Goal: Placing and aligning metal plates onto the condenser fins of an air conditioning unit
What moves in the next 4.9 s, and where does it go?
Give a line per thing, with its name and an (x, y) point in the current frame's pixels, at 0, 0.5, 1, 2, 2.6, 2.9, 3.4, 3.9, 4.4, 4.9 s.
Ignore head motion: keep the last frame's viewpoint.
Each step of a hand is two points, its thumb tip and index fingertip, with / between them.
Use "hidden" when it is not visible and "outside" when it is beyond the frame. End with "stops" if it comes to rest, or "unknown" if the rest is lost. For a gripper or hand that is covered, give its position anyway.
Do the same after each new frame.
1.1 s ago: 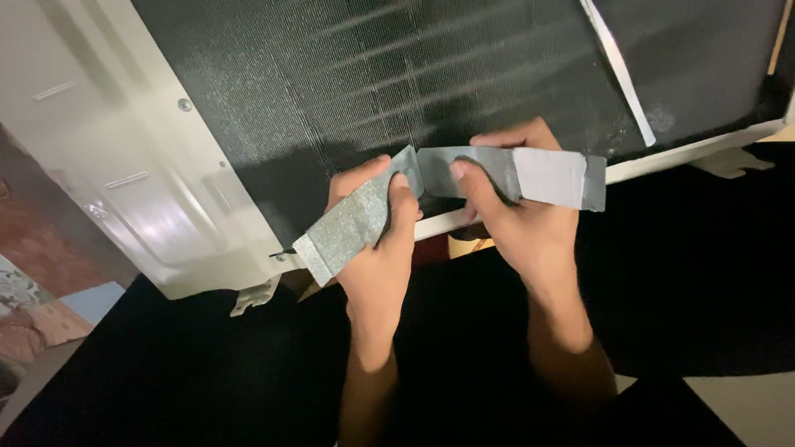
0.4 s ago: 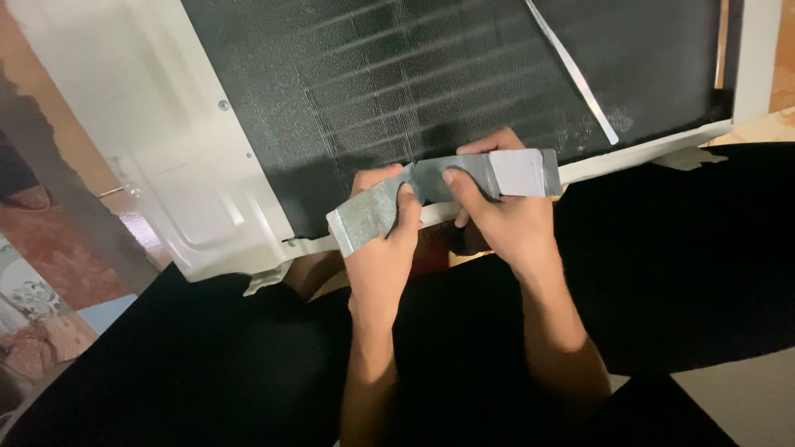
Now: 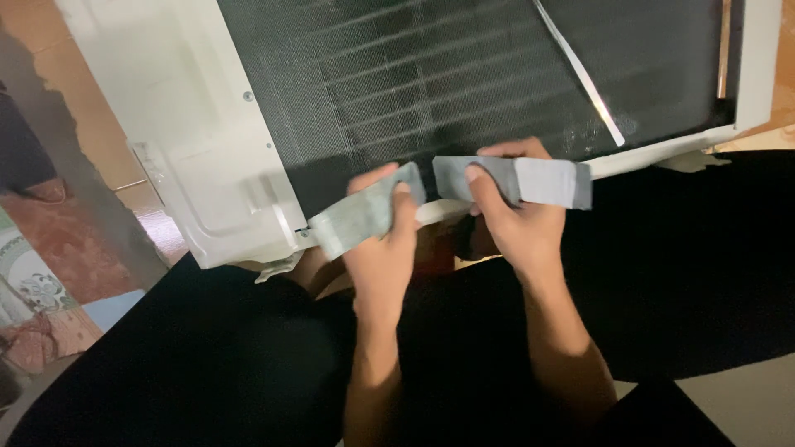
speckled galvanized metal plate: (365, 212) (315, 210) (328, 203) (325, 209) (328, 205) (328, 207) (332, 210) (328, 208) (328, 202) (327, 198)
gray metal plate with white tape: (512, 180) (502, 167) (483, 171) (466, 168) (460, 161) (449, 166) (442, 168) (420, 163) (420, 169) (431, 162)
left hand: (406, 190)/(399, 170) (354, 173)/(340, 161) (365, 169)/(353, 156) (370, 175)/(349, 158) (365, 174)/(351, 160) (366, 177)/(354, 166) (368, 186)/(358, 175) (357, 186)/(356, 174) (359, 186)/(345, 174) (358, 181)/(338, 171)
right hand: (470, 175)/(477, 158) (472, 160)/(477, 141) (449, 165)/(454, 150) (423, 171)/(439, 143) (420, 164)/(426, 137) (410, 169)/(406, 145) (411, 174)/(403, 145) (407, 168)/(383, 152) (407, 180)/(385, 160) (412, 173)/(389, 152)

